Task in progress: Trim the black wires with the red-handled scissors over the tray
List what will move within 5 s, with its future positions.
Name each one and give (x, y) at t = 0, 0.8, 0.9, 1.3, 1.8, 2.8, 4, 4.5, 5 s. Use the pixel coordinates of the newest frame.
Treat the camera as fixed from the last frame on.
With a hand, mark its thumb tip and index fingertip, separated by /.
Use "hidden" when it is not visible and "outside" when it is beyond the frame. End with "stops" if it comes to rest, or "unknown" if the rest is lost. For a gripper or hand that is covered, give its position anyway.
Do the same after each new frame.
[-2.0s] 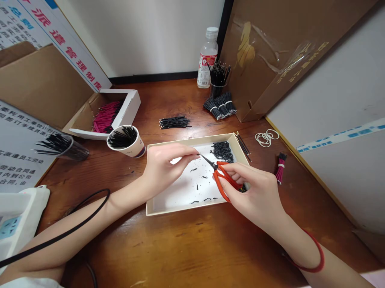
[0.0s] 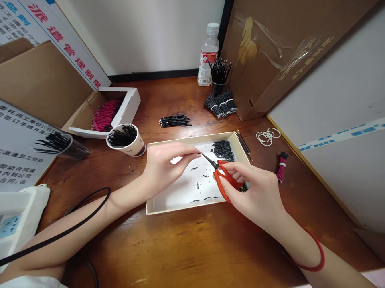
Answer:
red-handled scissors: (221, 173) (221, 173) (222, 173) (222, 172) (222, 173) (222, 173) (222, 173) (222, 173) (219, 163)
thin black wire: hidden hidden hidden hidden (196, 154) (197, 154) (197, 154) (197, 153) (185, 142)
left hand: (199, 154)/(199, 155) (198, 154)/(199, 156) (198, 153)/(200, 155) (199, 154)/(200, 156) (198, 154)/(200, 155) (198, 154)/(201, 156) (199, 154)/(200, 155) (197, 154)/(199, 156) (191, 142)/(192, 144)
right hand: (222, 174)/(220, 174) (221, 172)/(218, 173) (222, 173)/(220, 174) (222, 174)/(221, 175) (222, 173)/(220, 174) (223, 174)/(220, 174) (222, 174)/(220, 174) (222, 173)/(219, 173) (216, 164)/(229, 174)

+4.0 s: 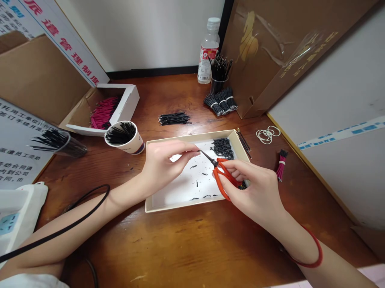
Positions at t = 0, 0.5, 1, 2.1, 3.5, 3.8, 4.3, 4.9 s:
red-handled scissors: (221, 170) (222, 170) (219, 161) (221, 166) stops
thin black wire: (196, 151) (196, 151) (184, 140) (188, 145) stops
left hand: (198, 151)/(200, 153) (197, 151)/(199, 153) (190, 140)/(191, 141) (196, 146)/(195, 146) stops
right hand: (222, 172)/(220, 172) (222, 171)/(219, 170) (215, 162)/(228, 172) (223, 166)/(218, 163) (218, 166)/(215, 165) (221, 166)/(217, 166) (219, 167)/(218, 170) (219, 166)/(218, 167)

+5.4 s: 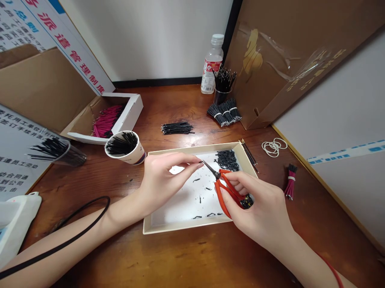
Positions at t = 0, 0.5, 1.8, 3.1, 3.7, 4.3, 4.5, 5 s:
red-handled scissors: (223, 184) (224, 183) (223, 183) (238, 171) (237, 172) (233, 172) (235, 168) (187, 118)
thin black wire: (189, 163) (190, 163) (189, 164) (186, 173) (187, 172) (194, 177) (204, 175) hidden
left hand: (201, 163)/(201, 164) (200, 164)/(201, 165) (200, 165)/(202, 165) (206, 169)/(206, 171) (206, 169)/(205, 173) (209, 176)/(206, 182) (210, 179)/(203, 178) (205, 195)/(211, 184)
right hand: (225, 184)/(224, 189) (226, 185)/(223, 186) (225, 183)/(224, 188) (234, 164)/(221, 169) (235, 162)/(222, 168) (203, 177)/(220, 175) (212, 172)/(231, 166) (181, 115)/(186, 119)

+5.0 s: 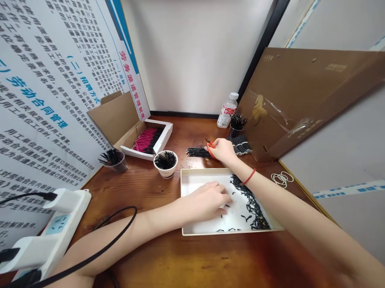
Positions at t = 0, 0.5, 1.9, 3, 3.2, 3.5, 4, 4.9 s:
red-handled scissors: (210, 146) (164, 149) (252, 182) (248, 199) (245, 199) stops
left hand: (225, 213)/(229, 204) (218, 209)/(221, 212) (227, 178)/(223, 187) (226, 181)/(228, 181) (224, 180)/(227, 179) (226, 181)/(228, 181) stops
right hand: (205, 143)/(209, 147) (164, 152)/(168, 149) (231, 182)/(242, 181) (246, 201)/(246, 199) (245, 199)/(244, 200) (244, 199)/(243, 201) stops

